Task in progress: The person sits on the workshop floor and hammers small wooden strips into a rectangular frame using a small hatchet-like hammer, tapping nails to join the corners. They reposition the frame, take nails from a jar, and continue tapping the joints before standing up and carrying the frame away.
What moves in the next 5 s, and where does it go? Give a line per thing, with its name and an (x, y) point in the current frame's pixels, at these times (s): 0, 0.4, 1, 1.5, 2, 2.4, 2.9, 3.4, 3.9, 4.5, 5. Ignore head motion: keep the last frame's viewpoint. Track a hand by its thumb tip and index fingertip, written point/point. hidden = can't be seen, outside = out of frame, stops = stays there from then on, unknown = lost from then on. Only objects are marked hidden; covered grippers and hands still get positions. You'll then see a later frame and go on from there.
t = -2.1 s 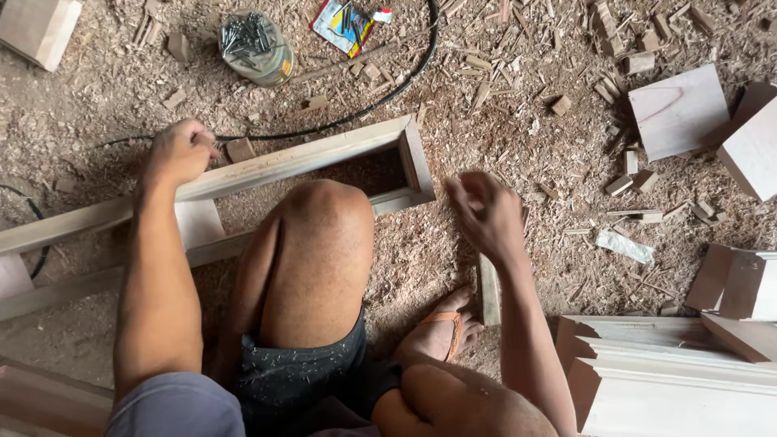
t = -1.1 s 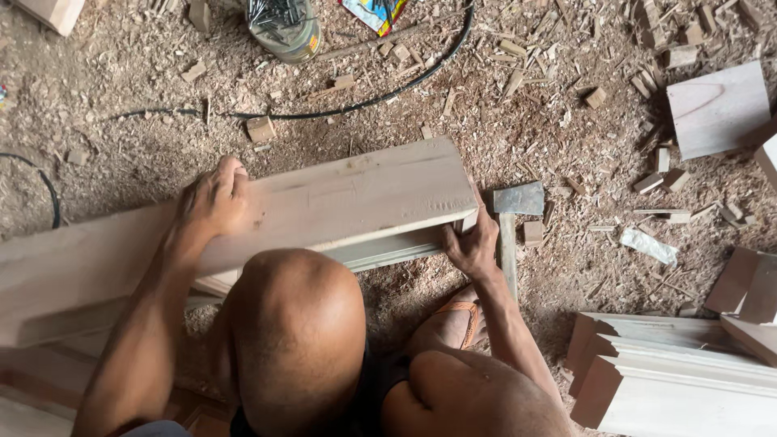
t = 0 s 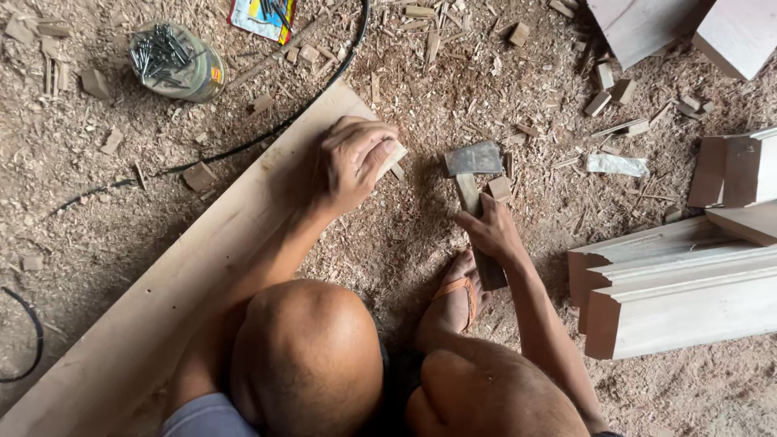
long rectangular wooden frame: (194, 273) (197, 264) (190, 261) (196, 272) (194, 269) (210, 253) (221, 248) (221, 250) (223, 252) (258, 233) (293, 206)
hatchet-like hammer with wooden handle: (476, 200) (479, 181) (439, 161) (435, 169) (418, 150) (417, 147) (437, 157) (417, 161) (438, 164) (465, 264) (472, 259)
left hand: (390, 139)/(391, 132) (397, 147)/(393, 140) (394, 148)/(391, 139) (396, 171)/(358, 100) (389, 185)/(328, 99) (381, 187)/(333, 107) (381, 193)/(330, 112) (382, 196)/(338, 114) (383, 186)/(337, 96) (366, 178)/(346, 67) (330, 147)/(347, 79)
right hand: (455, 216)/(471, 218) (455, 202)/(470, 176) (436, 176)/(441, 164) (433, 185)/(448, 174) (430, 166)/(447, 164) (422, 171)/(437, 161) (438, 174)/(440, 169) (426, 181)/(445, 161) (434, 185)/(443, 186) (436, 271)/(447, 269) (444, 259)/(446, 271)

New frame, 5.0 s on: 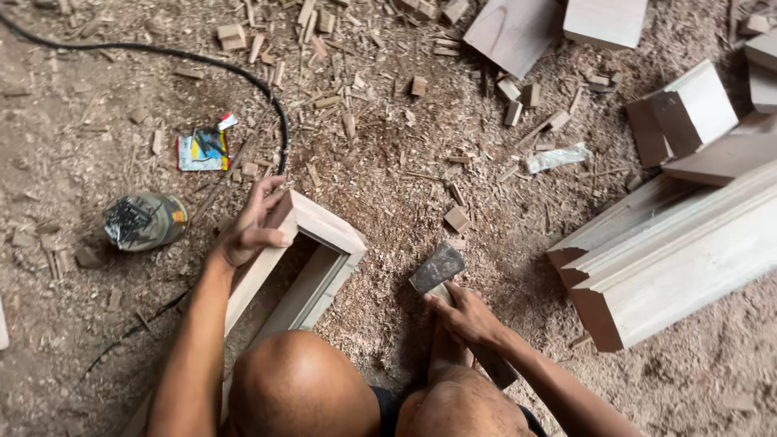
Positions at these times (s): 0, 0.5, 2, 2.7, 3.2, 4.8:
long rectangular wooden frame: (267, 303) (290, 284) (303, 258) (300, 255) (296, 258) (306, 248)
pair of long moulded boards: (686, 255) (686, 255) (739, 240) (700, 255) (671, 277) outside
left hand: (280, 242)/(282, 176) (288, 248)/(282, 184) (283, 247)/(289, 192) (280, 238)/(292, 188) (278, 236)/(293, 185) (289, 251)/(291, 196)
right hand: (428, 298)/(439, 307) (426, 295)/(439, 304) (683, 275)/(667, 267) (669, 294)/(654, 285) (663, 332)/(654, 356) outside

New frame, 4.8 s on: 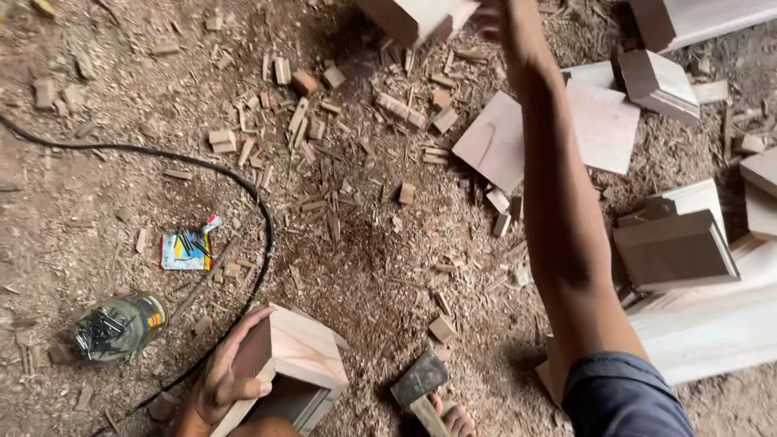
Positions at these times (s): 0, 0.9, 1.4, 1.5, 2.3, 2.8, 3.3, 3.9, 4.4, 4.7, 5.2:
long rectangular wooden frame: (279, 376) (281, 398) (279, 380) stops
bunch of short moulded wood blocks: (674, 237) (674, 237) (674, 237) (674, 237) (626, 242) (622, 244) (618, 250) (603, 264) (608, 263) (644, 256) (656, 250)
left hand: (258, 388)/(270, 309) (284, 368)/(286, 312) (273, 368)/(273, 308) stops
right hand: outside (577, 339)/(610, 326) (657, 281)/(738, 277) (669, 258)/(752, 237) (630, 243)/(696, 211) (626, 240)/(707, 185) (630, 221)/(691, 194) (589, 267)/(643, 223) (593, 265)/(644, 230) (640, 258)/(703, 232) (644, 256)/(708, 221)

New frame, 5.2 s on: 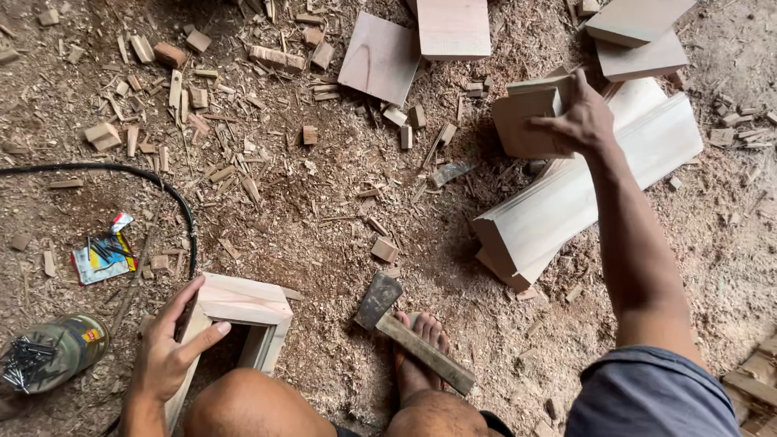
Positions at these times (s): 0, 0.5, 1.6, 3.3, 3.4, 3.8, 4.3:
long rectangular wooden frame: (233, 340) (232, 335) outside hidden outside (188, 415) (186, 409)
hatchet-like hammer with wooden handle: (403, 334) (403, 334) (394, 320) (400, 309) (398, 311) (398, 319) (396, 323)
bunch of short moulded wood blocks: (537, 118) (429, 151) hidden hidden hidden hidden hidden
left hand: (224, 329)/(205, 277) (226, 325)/(201, 278) (198, 326)/(191, 275) unknown
right hand: (528, 124)/(567, 77) (458, 128)/(452, 125) (381, 290)/(379, 289) (379, 325)/(406, 310) (377, 327)/(403, 310) (377, 336)/(400, 312) (379, 339)/(398, 321)

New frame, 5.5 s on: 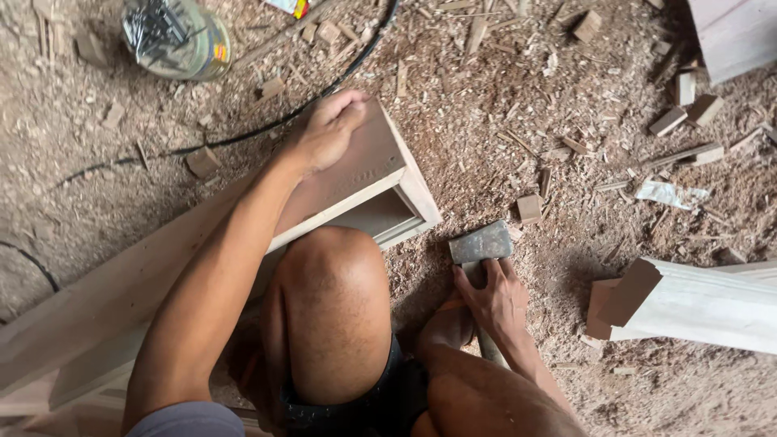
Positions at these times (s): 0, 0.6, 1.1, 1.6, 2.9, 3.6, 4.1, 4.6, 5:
long rectangular wooden frame: (212, 261) (270, 229) (242, 250) (301, 203) (185, 270) (187, 281) (214, 297) (201, 308) (178, 309)
left hand: (364, 106)/(369, 107) (349, 107)/(354, 106) (353, 95)/(357, 97) (344, 92)/(350, 96) (345, 85)/(337, 92) (349, 88)/(349, 102) (367, 129)/(345, 171) (302, 104)/(304, 119) (195, 71)/(187, 54)

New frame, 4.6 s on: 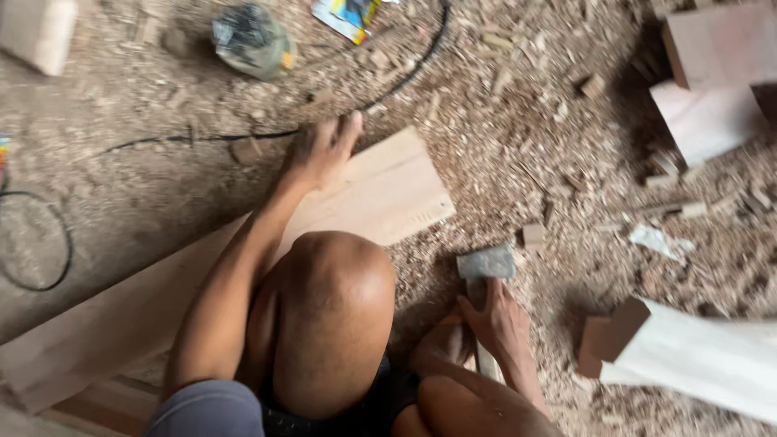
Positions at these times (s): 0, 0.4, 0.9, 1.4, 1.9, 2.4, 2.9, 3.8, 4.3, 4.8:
long rectangular wooden frame: (237, 267) (218, 263) (218, 263) (218, 263) (229, 272) (205, 275) (202, 277) (206, 272) (210, 268) (206, 280)
hatchet-like hammer with wooden handle: (483, 288) (484, 284) (487, 286) (485, 287) (501, 259) (455, 169) (461, 147) (486, 158) (449, 156) (491, 153)
small metal nail: hidden hidden (243, 52) (357, 126) (413, 140) (409, 145) (424, 144) hidden hidden hidden
left hand: (349, 116)/(345, 131) (259, 79)/(257, 64) (258, 58)/(257, 58) (356, 128)/(358, 119) (416, 146)/(416, 140) (417, 157)/(413, 145) (418, 152)/(418, 151) (372, 116)/(384, 84) (382, 128)/(400, 93) (381, 146)/(386, 128)
right hand: (460, 298)/(488, 282) (461, 295)/(490, 290) (463, 296)/(490, 292) (463, 298)/(487, 288) (471, 268)/(489, 260) (444, 186)/(461, 167) (455, 181)/(475, 172) (445, 167)/(452, 159) (456, 165)/(469, 142) (478, 182)/(490, 188)

